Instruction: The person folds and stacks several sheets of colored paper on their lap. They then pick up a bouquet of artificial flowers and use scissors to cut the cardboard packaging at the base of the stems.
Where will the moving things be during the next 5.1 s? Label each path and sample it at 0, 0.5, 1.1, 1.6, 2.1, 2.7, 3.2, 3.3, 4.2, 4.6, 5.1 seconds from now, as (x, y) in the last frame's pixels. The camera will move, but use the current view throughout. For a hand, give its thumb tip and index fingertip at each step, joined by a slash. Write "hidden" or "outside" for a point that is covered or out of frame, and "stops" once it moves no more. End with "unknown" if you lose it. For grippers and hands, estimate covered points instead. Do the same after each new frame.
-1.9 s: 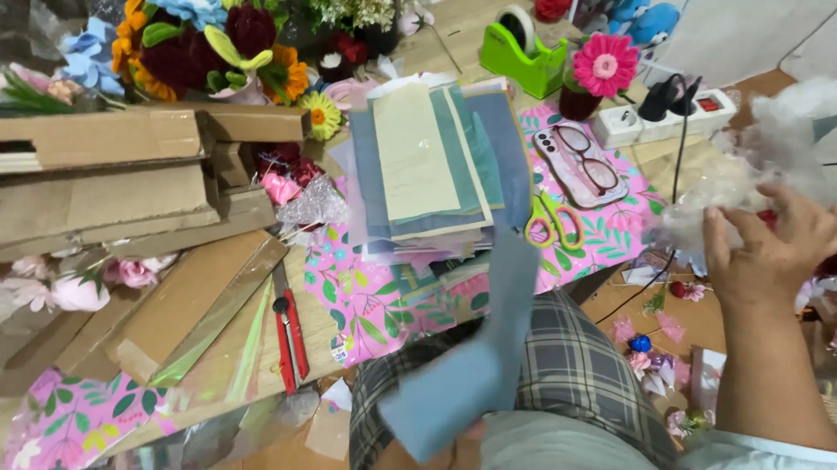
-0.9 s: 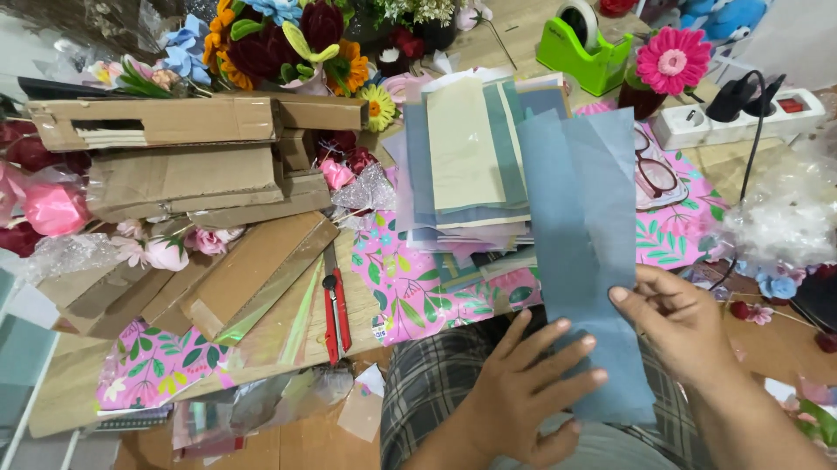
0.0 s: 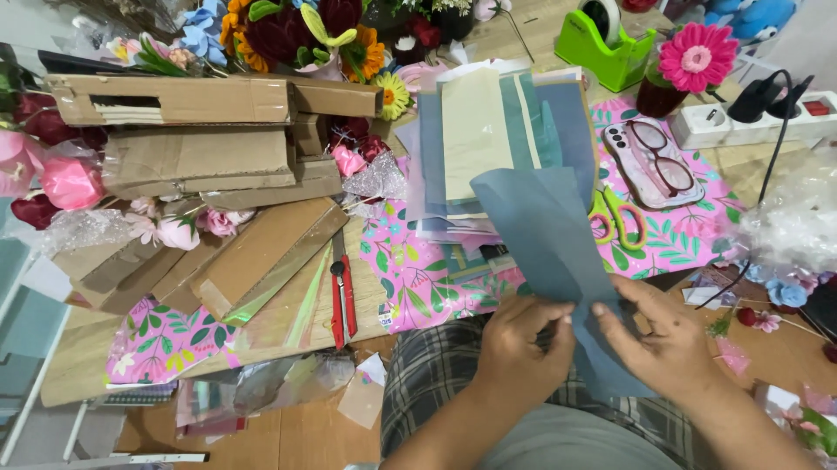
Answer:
blue-grey paper sheet: (562, 274) (573, 298) (582, 307) (605, 346) (589, 310) (603, 300) (552, 321) (558, 318) (526, 342) (538, 339) (572, 346)
left hand: (566, 317)/(573, 311) (584, 332)/(578, 341) (581, 339)/(571, 350) (569, 342)/(562, 354) (565, 342)/(563, 345) (540, 335)/(537, 343) (532, 320)/(547, 315) (529, 321)/(546, 314) (556, 323)/(560, 328) (564, 334)/(566, 338) (561, 330)/(567, 331)
right hand: (600, 312)/(607, 280) (594, 318)/(603, 285) (598, 300)/(598, 270) (608, 305)/(600, 267) (611, 293)/(631, 269) (640, 264)/(674, 229) (580, 354)/(595, 297) (579, 360)/(590, 295) (585, 326)/(584, 330) (601, 311)/(598, 320) outside

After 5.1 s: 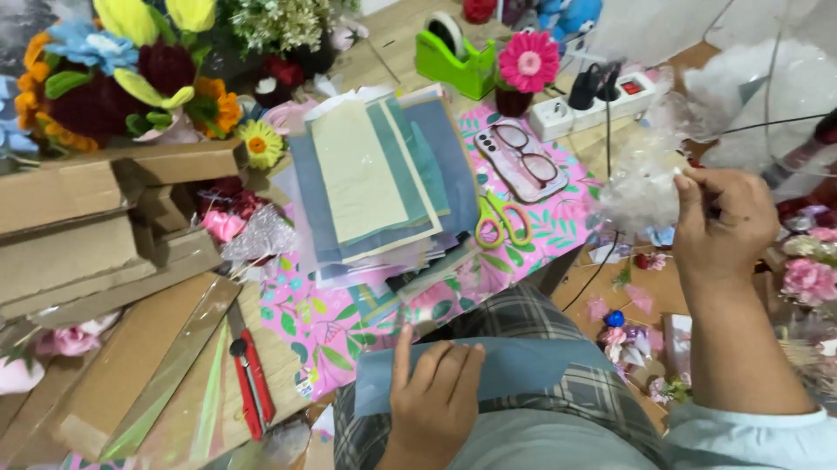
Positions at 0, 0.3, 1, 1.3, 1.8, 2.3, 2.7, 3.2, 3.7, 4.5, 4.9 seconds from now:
blue-grey paper sheet: (490, 368) (508, 355) (555, 323) (558, 310) (453, 278) (483, 294) (464, 288) (492, 230) (430, 143) (375, 161) (377, 157)
left hand: (477, 355)/(483, 355) (495, 347)/(498, 348) (460, 334)/(461, 326) (443, 337)/(438, 329) (415, 348)/(405, 335) (419, 349)/(409, 339) (405, 351)/(385, 332) (440, 347)/(393, 304) (389, 257)/(391, 222) (365, 242)/(357, 220) (363, 228)/(348, 223)
right hand: (678, 177)/(679, 183) (630, 198)/(628, 187) (700, 305)/(678, 256) (620, 350)/(649, 286) (594, 459)/(629, 357) outside/(563, 342) (501, 379)/(507, 315) (523, 294)/(530, 240) (465, 205)/(470, 147) (415, 194)/(411, 170) (414, 192)/(412, 170)

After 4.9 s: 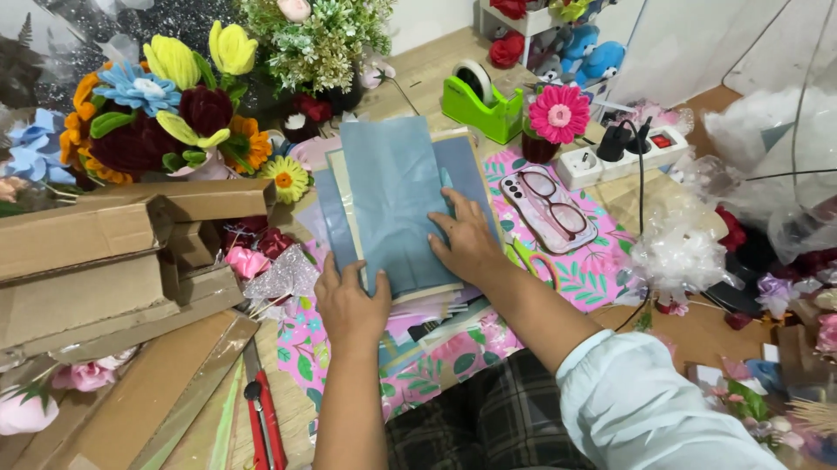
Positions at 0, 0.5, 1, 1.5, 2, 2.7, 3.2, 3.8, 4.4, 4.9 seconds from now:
mixed flower bouquet in cardboard base: (190, 200) (190, 200) (190, 200) (190, 200) (190, 200) (190, 200) (190, 200) (190, 200) (190, 200) (144, 211)
slotted cardboard holder with roses: (72, 235) (72, 235) (72, 235) (72, 235) (72, 235) (72, 235) (72, 235) outside outside outside
left hand: (380, 276)/(364, 268) (379, 282)/(370, 291) (381, 281)/(369, 299) (380, 281)/(370, 299) (379, 280)/(370, 298) (382, 280)/(373, 296) (367, 279)/(354, 284) (41, 202)/outside outside outside
right hand: (433, 240)/(431, 218) (432, 243)/(430, 226) (432, 243)/(430, 228) (431, 242)/(430, 228) (431, 242)/(429, 229) (432, 242)/(431, 228) (430, 228)/(428, 211) (441, 221)/(440, 207) (448, 203)/(445, 185) (264, 238)/(226, 194)

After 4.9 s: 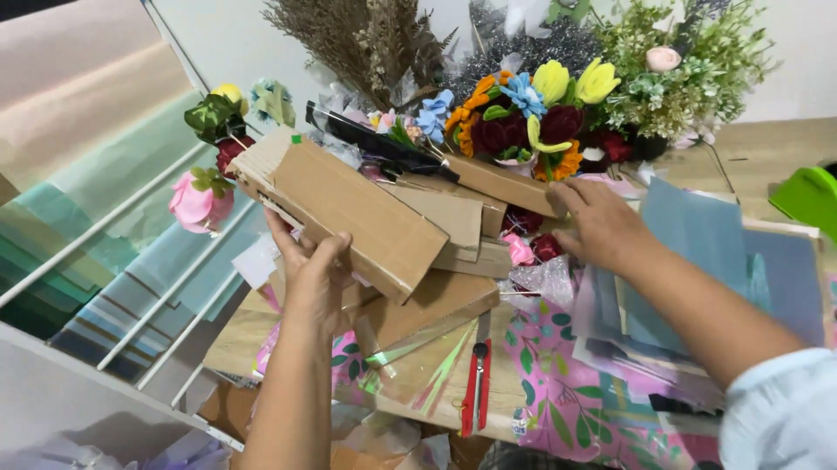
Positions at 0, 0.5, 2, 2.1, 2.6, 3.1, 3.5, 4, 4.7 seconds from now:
green-handled scissors: outside outside outside outside outside outside (832, 403) outside outside
mixed flower bouquet in cardboard base: (477, 176) (470, 160) (641, 349) (635, 372) (700, 410) (640, 391) (652, 389) (659, 401) (654, 402)
slotted cardboard holder with roses: (330, 209) (324, 230) (472, 166) stops
pink and black wrapping paper: (379, 144) (363, 112) (667, 202) (641, 213) outside (704, 198) (717, 198) (718, 215) (733, 214)
left hand: (352, 237)/(266, 213) (343, 262)/(261, 240) (651, 417)/(671, 363) (684, 440)/(678, 368) outside/(645, 382) (703, 469)/(607, 370) (713, 458)/(614, 365) (694, 455)/(631, 372) (688, 453)/(632, 373)
right hand: (559, 235)/(554, 188) (531, 211)/(535, 173) outside outside outside outside (819, 423)/outside outside outside

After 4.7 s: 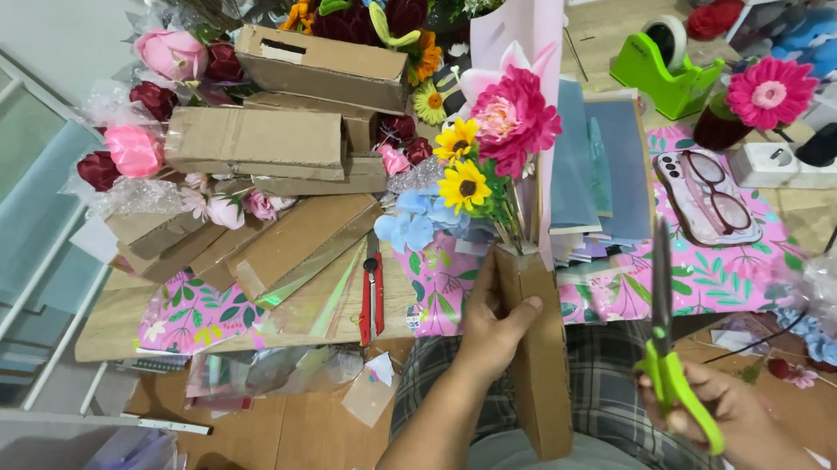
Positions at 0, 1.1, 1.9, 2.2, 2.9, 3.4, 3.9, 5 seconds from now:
green-handled scissors: (663, 342) (603, 360) (604, 364) (606, 367) (600, 360) (594, 360) (581, 354) (584, 360)
mixed flower bouquet in cardboard base: (521, 268) (528, 269) (512, 260) (512, 260) (516, 265) (514, 267) (512, 270) (504, 263)
pink and black wrapping paper: (523, 59) (544, 60) (479, 45) (475, 44) (504, 62) (507, 51) (499, 53) (531, 49)
left hand: (535, 297)/(495, 246) (548, 308)/(496, 249) (537, 294)/(473, 245) (539, 296)/(472, 243) (537, 305)/(488, 251) (541, 311)/(480, 251) (537, 313)/(476, 253) (529, 309)/(465, 250)
right hand: (671, 417)/(638, 385) (614, 444)/(613, 394) (605, 443)/(625, 390) (611, 443)/(641, 397) (604, 433)/(636, 381) (598, 438)/(622, 380) (582, 434)/(593, 379) (597, 407)/(600, 404)

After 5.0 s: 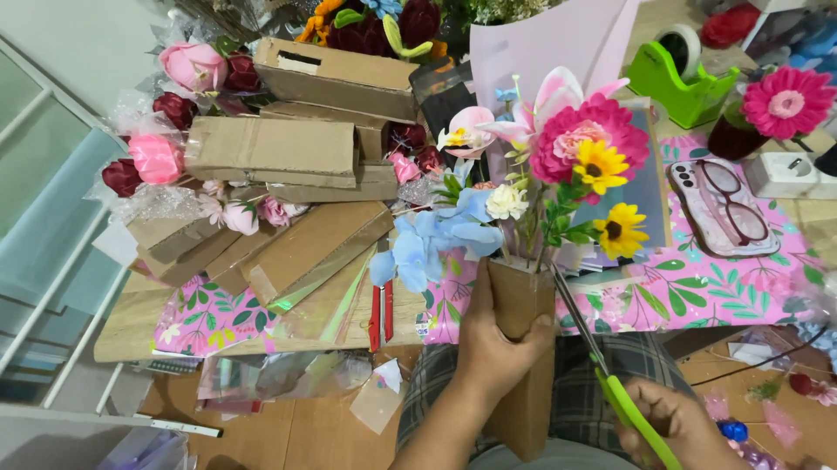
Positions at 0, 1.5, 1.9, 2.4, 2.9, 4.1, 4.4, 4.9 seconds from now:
green-handled scissors: (602, 372) (637, 351) (688, 248) (780, 313) stops
mixed flower bouquet in cardboard base: (521, 272) (493, 274) (503, 275) (557, 297) (551, 323) (536, 334) (533, 348) (527, 344)
pink and black wrapping paper: (549, 59) (506, 83) (500, 59) (559, 65) (618, 138) (710, 167) (693, 177) (633, 180)
left hand: (546, 319)/(481, 258) (512, 313)/(465, 262) (525, 318)/(473, 265) (575, 341)/(528, 273) (557, 373)/(546, 291) (534, 362)/(532, 326) (528, 374)/(544, 343) (515, 368)/(536, 333)
right hand: (615, 421)/(619, 418) (653, 420)/(659, 406) (687, 289)/(717, 281) (613, 327)/(618, 280) (612, 302)/(615, 274) (621, 310)/(644, 267) (622, 314)/(650, 269) (614, 302)/(620, 267)

